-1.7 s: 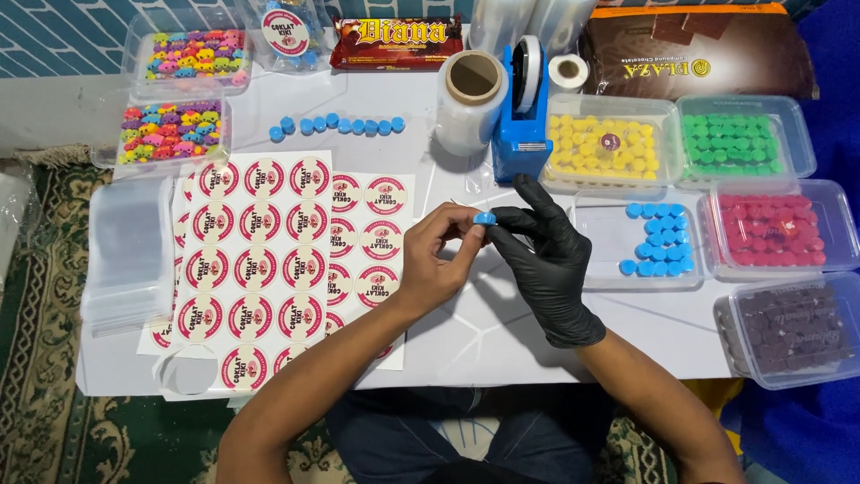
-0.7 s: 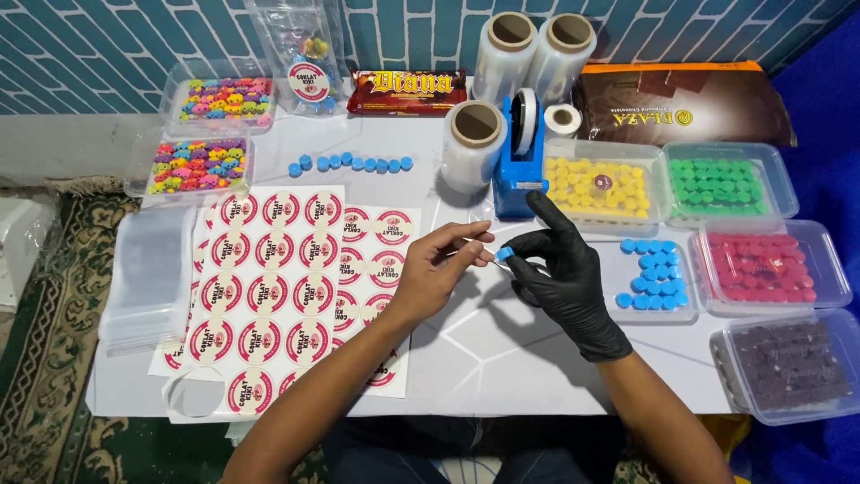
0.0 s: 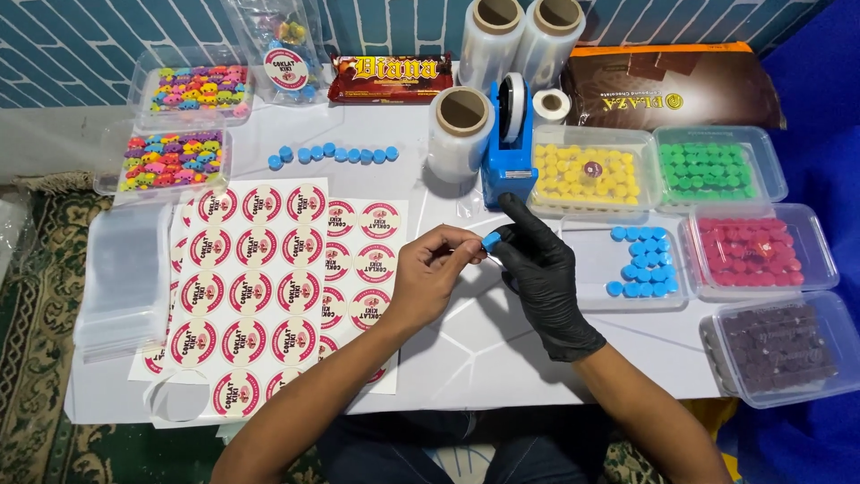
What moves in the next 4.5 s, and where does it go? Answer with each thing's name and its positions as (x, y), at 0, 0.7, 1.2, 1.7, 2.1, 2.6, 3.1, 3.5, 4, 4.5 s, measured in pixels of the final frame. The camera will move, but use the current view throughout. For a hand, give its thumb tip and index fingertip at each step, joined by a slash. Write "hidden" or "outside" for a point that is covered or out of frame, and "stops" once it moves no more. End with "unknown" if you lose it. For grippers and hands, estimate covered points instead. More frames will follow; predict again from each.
left hand: (476, 243)/(480, 241) (473, 245)/(478, 241) (482, 260)/(484, 253) (470, 253)/(477, 251) (466, 249)/(473, 249) (468, 245)/(475, 240) (483, 260)/(484, 249) (478, 252)/(479, 237) (484, 261)/(486, 256) (476, 250)/(481, 248)
right hand: (489, 246)/(506, 199) (489, 251)/(495, 228) (489, 262)/(496, 243) (486, 256)/(492, 244) (481, 252)/(489, 244) (484, 245)/(492, 238) (490, 242)/(500, 232) (487, 246)/(496, 232) (496, 242)/(497, 227) (488, 246)/(489, 234)

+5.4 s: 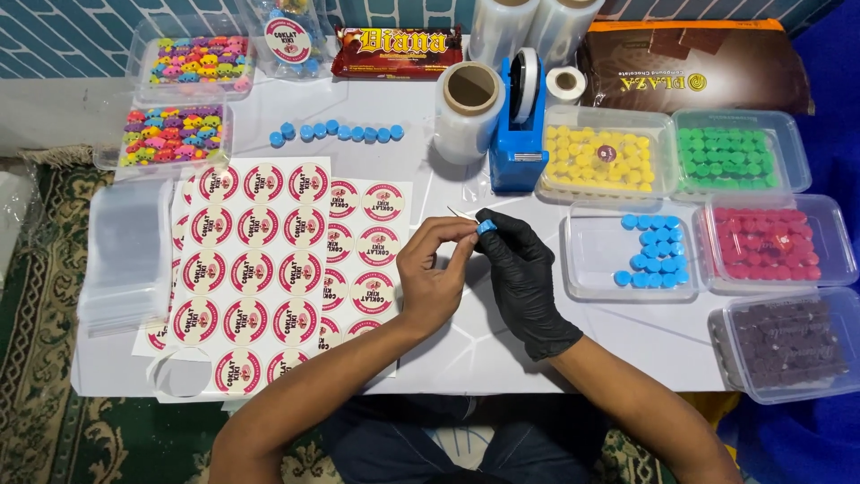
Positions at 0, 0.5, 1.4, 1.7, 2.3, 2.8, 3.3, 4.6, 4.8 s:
right hand: (486, 232)/(489, 216) (487, 230)/(493, 209) (489, 223)/(485, 216) (496, 217)/(502, 189) (488, 224)/(490, 208) stops

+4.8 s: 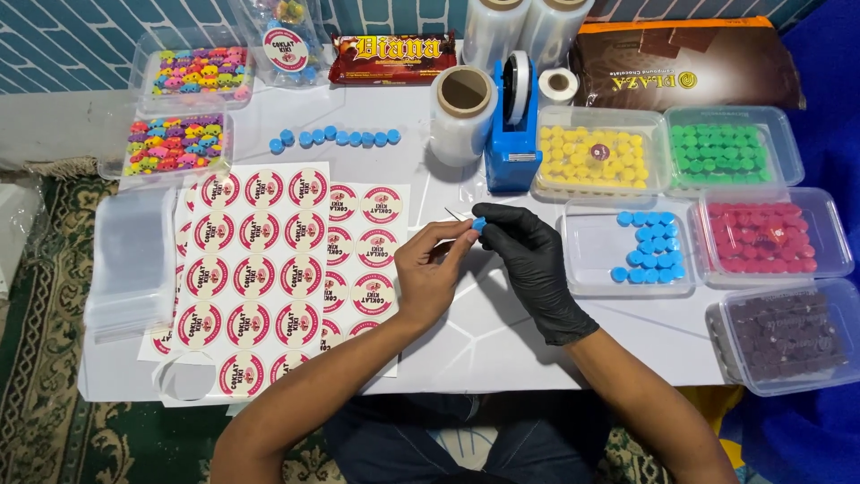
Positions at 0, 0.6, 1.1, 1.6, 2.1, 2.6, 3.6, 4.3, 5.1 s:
small round blue chocolate: (478, 223) (478, 220) (464, 205) (343, 125) (338, 149) stops
small piece of clear plastic wrap: hidden hidden hidden hidden hidden (419, 180) (469, 227) (455, 241) (456, 222)
left hand: (475, 231)/(472, 224) (480, 232)/(471, 205) (470, 216)/(456, 193) (350, 134)/(340, 119) (343, 154)/(323, 143) (409, 165)/(413, 139) (466, 227)/(460, 219) (453, 236)/(451, 228) (445, 228)/(447, 211)
right hand: (483, 226)/(481, 205) (484, 218)/(484, 201) (509, 204)/(509, 190) (491, 217)/(491, 203) (500, 217)/(498, 205) (525, 205)/(521, 189) (473, 236)/(482, 205) (483, 227)/(485, 199) (490, 214)/(487, 199)

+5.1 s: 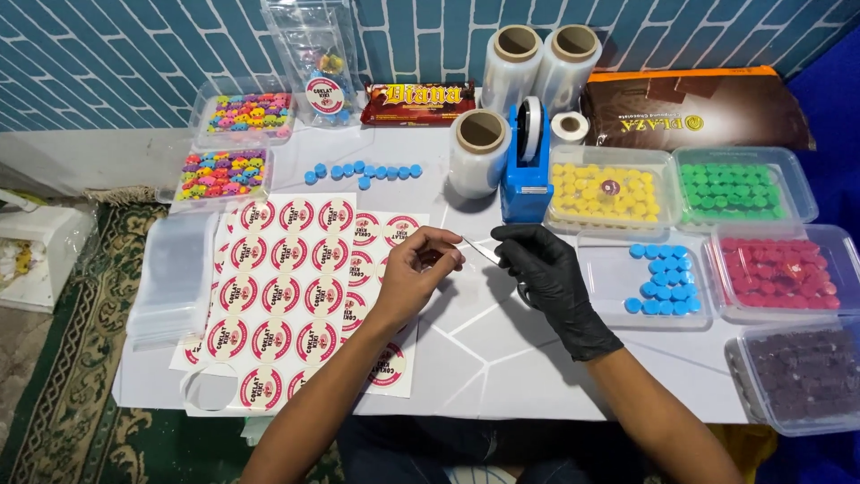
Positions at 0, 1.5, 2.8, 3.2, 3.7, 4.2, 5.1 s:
small piece of clear plastic wrap: (469, 250) (477, 275) (477, 262) (470, 261) (455, 259) (465, 259) (469, 273)
left hand: (458, 255)/(461, 239) (474, 274)/(474, 270) (454, 250)/(457, 248) (453, 248)/(454, 245) (444, 245)/(447, 239) (454, 252)/(458, 243) (464, 260)/(476, 247)
right hand: (501, 243)/(499, 230) (480, 282)/(486, 260) (495, 261)/(493, 255) (506, 254)/(505, 249) (516, 243)/(517, 213) (480, 269)/(476, 247) (493, 284)/(490, 285)

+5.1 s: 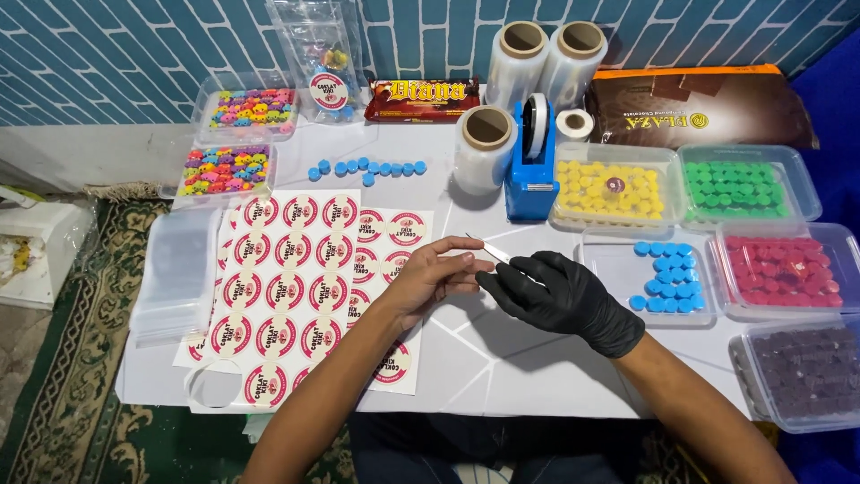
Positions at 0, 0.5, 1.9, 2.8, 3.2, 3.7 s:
right hand: (501, 280)/(498, 282) (527, 275)/(536, 231) (566, 239)/(568, 218) (656, 264)/(650, 250) (643, 261)/(653, 250) (637, 254)/(650, 244)

